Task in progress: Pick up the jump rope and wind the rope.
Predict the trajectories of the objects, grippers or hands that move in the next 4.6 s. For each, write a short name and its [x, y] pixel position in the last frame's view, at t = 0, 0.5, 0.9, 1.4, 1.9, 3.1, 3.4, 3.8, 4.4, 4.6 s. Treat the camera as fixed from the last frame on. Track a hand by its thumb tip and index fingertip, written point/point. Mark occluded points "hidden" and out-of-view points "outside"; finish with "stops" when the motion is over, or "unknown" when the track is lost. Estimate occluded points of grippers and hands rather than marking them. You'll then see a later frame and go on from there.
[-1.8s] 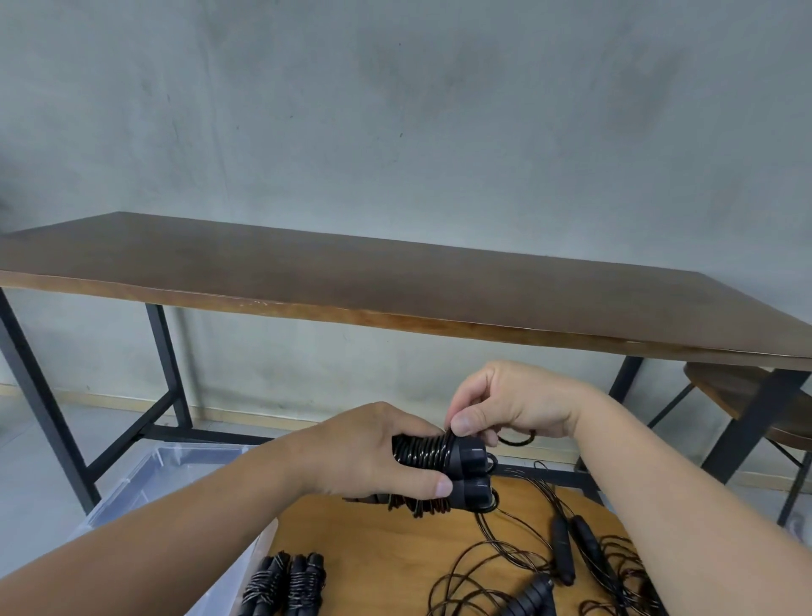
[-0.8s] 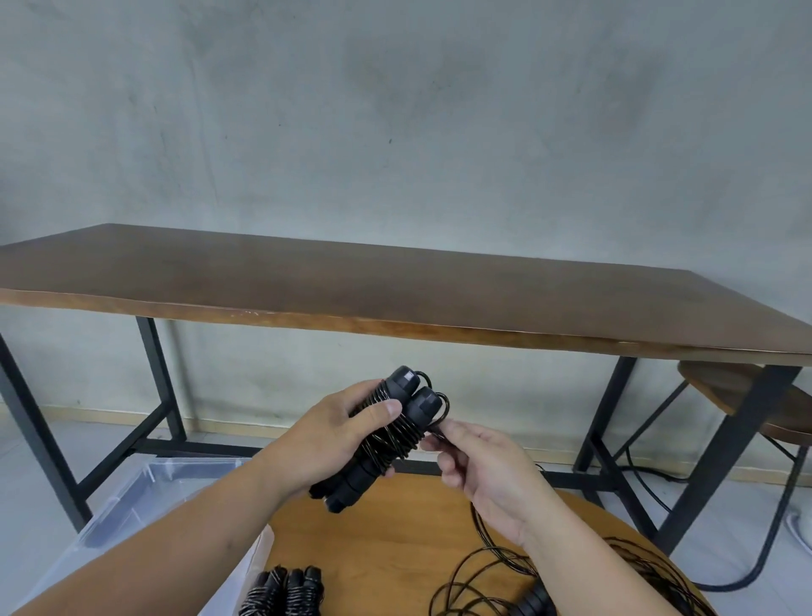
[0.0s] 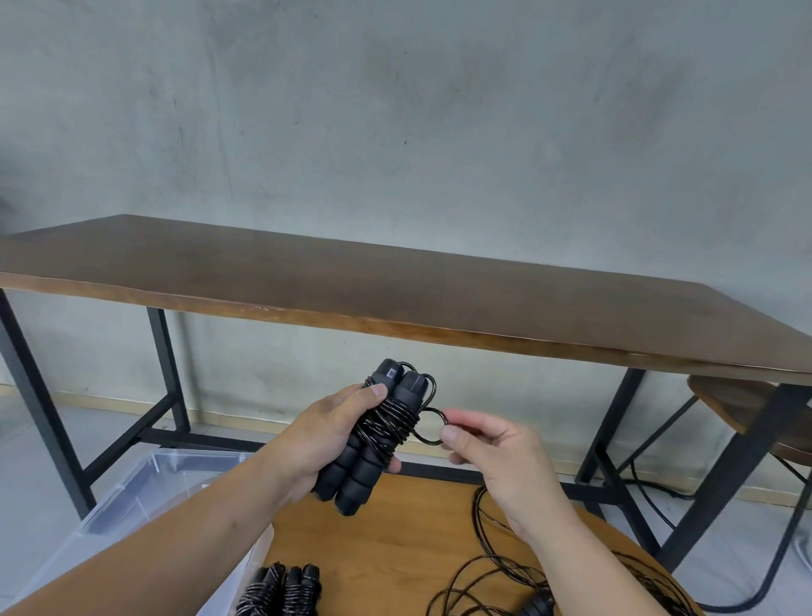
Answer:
black jump rope with foam handles: [374, 436] [383, 437] [391, 428] [394, 442] [393, 448] [390, 440] [390, 433] [399, 437] [395, 443] [391, 438]
left hand: [386, 388]/[399, 409] [397, 394]/[406, 402] [410, 398]/[411, 383] [411, 406]/[413, 397] [410, 409]/[414, 405] [405, 398]/[409, 399] [404, 398]/[400, 388] [411, 405]/[401, 392] [403, 391]/[406, 384] [433, 422]/[411, 388]
right hand: [443, 434]/[442, 409] [452, 407]/[447, 394] [445, 402]/[447, 394] [450, 419]/[444, 404] [448, 422]/[433, 410] [442, 404]/[435, 414] [441, 413]/[438, 417] [440, 415]/[442, 448] [443, 400]/[432, 414] [452, 387]/[441, 406]

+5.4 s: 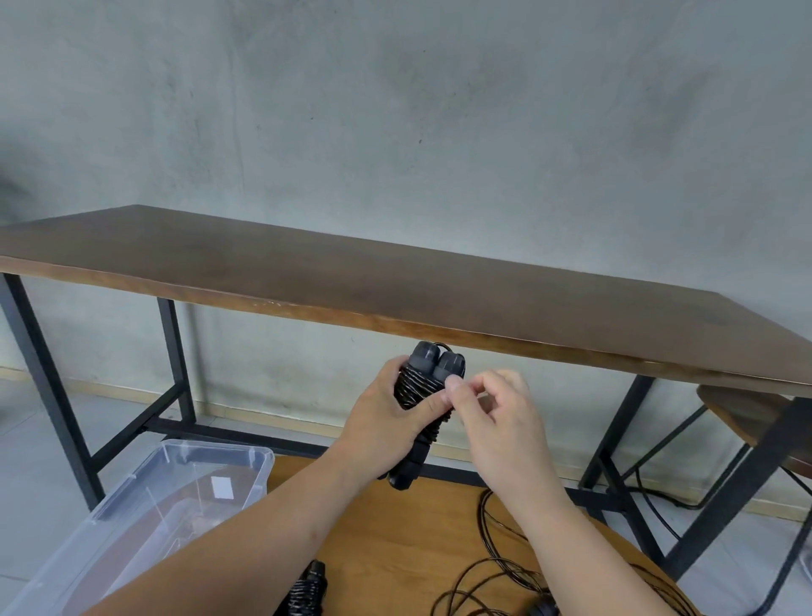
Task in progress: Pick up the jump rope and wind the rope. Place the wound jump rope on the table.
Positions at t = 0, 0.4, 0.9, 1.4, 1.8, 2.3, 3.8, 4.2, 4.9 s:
black jump rope with foam handles: [420, 409] [428, 441] [444, 517] [372, 595] [291, 600] [286, 608] [286, 586] stops
left hand: [455, 384]/[434, 360] [415, 387]/[426, 386] [425, 466]/[419, 468] [355, 544]/[354, 541] [272, 582]/[269, 570] [271, 594]/[258, 577] outside outside outside
right hand: [454, 374]/[454, 397] [465, 409]/[445, 419] [448, 482]/[433, 512] [376, 557]/[369, 594] [295, 565]/[291, 602] [292, 573]/[307, 589] outside outside outside

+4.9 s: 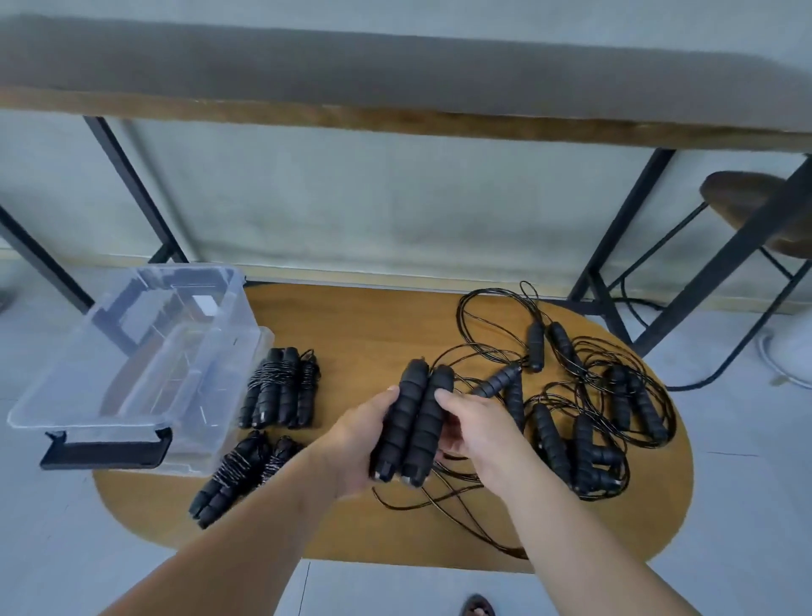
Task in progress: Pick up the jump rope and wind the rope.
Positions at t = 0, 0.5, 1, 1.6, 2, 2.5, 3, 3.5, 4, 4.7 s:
black jump rope with foam handles: [412, 423] [374, 326] [370, 176] [328, 155] [322, 168] [337, 171] [350, 162] [356, 186] [358, 180] [347, 193]
left hand: [397, 389]/[425, 417] [369, 272]/[424, 306] [373, 96]/[433, 166] [329, 111]/[359, 155] [336, 135]/[356, 175] [360, 191]/[378, 171] [362, 173]/[384, 154] [372, 180]/[358, 154] [359, 206]/[346, 170] [313, 206]/[318, 191]
right hand: [435, 396]/[426, 408] [414, 292]/[396, 314] [449, 72]/[411, 89] [356, 180]/[340, 206] [338, 197]/[351, 217] [364, 173]/[373, 185] [340, 122]/[350, 119] [369, 189]/[367, 180] [369, 215]/[363, 221] [334, 221]/[339, 246]

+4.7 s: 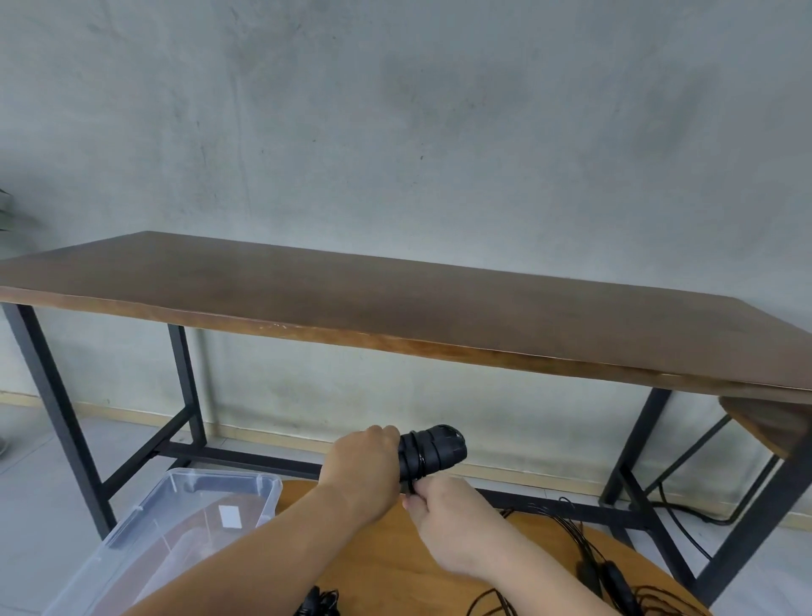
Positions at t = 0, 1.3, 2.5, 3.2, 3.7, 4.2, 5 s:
black jump rope with foam handles: [419, 456] [436, 436] [439, 471] [425, 418] [423, 429] [429, 458] [412, 414]
left hand: [383, 462]/[387, 443] [425, 464]/[425, 397] [420, 455]/[435, 448] [406, 436]/[429, 377] [387, 425]/[409, 393] [412, 445]/[437, 429] [433, 432]/[422, 425]
right hand: [409, 493]/[412, 522] [421, 454]/[427, 449] [439, 429]/[442, 434] [435, 438]/[417, 454] [425, 468]/[447, 494] [430, 434]/[445, 435] [436, 421]/[435, 442]

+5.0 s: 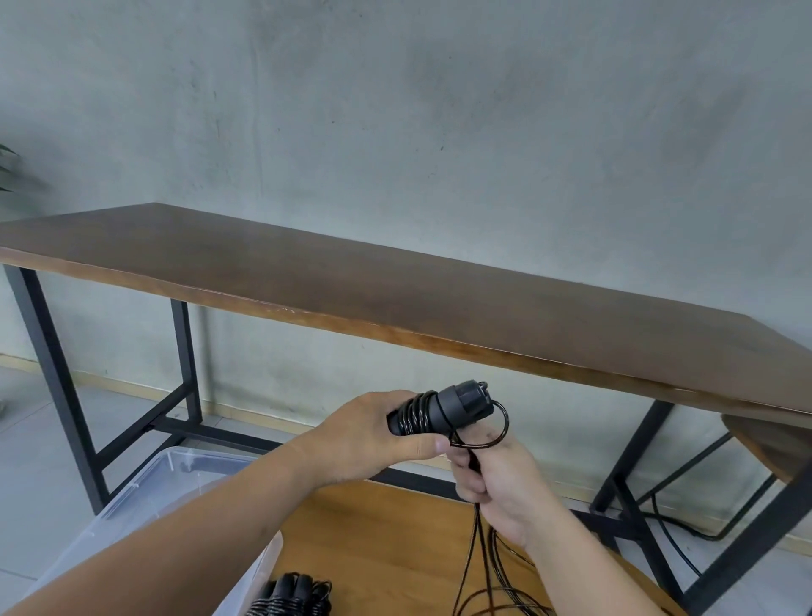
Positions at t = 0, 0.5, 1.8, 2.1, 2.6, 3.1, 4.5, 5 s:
black jump rope with foam handles: [429, 414] [417, 415] [446, 445] [431, 431] [427, 454] [438, 491] [419, 431] [427, 464]
left hand: [454, 436]/[440, 427] [426, 429]/[427, 367] [467, 483]/[466, 420] [458, 467]/[463, 419] [427, 460]/[437, 417] [452, 520]/[458, 450] [443, 448]/[448, 407] [438, 473]/[443, 423]
right hand: [453, 423]/[451, 446] [411, 468]/[422, 506] [459, 440]/[454, 444] [451, 456]/[440, 469] [436, 490]/[456, 527] [449, 485]/[455, 478] [441, 459]/[429, 488] [442, 501]/[454, 522]

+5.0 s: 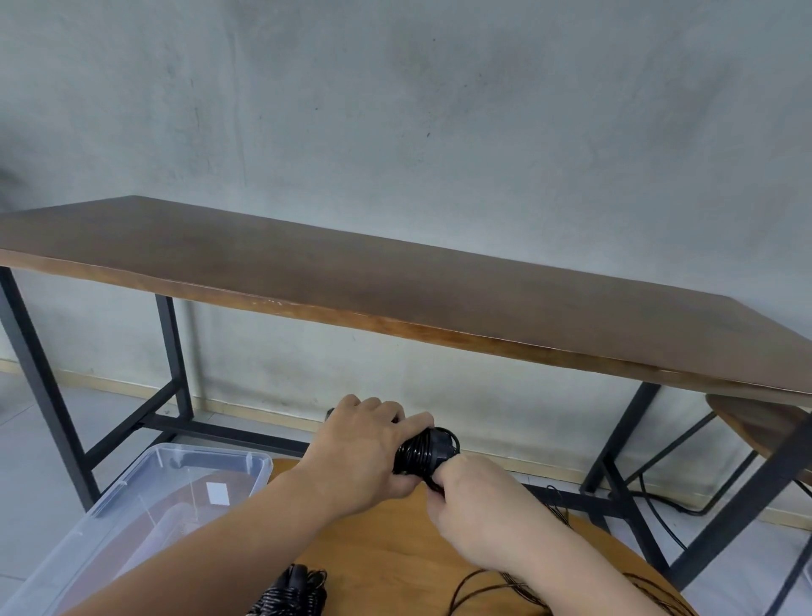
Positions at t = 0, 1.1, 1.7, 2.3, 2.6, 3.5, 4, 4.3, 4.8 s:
black jump rope with foam handles: [416, 451] [429, 466] [410, 439] [409, 431] [406, 432] [412, 422] [422, 411] [418, 403] [420, 403]
left hand: [427, 459]/[432, 410] [459, 461]/[458, 418] [428, 388]/[445, 403] [451, 410]/[445, 405] [433, 416]/[426, 419] [441, 403]/[423, 403] [451, 416]/[431, 378] [450, 412]/[427, 379] [454, 407]/[430, 385]
right hand: [431, 487]/[444, 507] [453, 444]/[448, 440] [442, 441]/[426, 433] [447, 419]/[435, 449] [444, 432]/[434, 459] [454, 410]/[445, 406] [467, 400]/[449, 408] [462, 409]/[445, 406] [471, 409]/[471, 404]

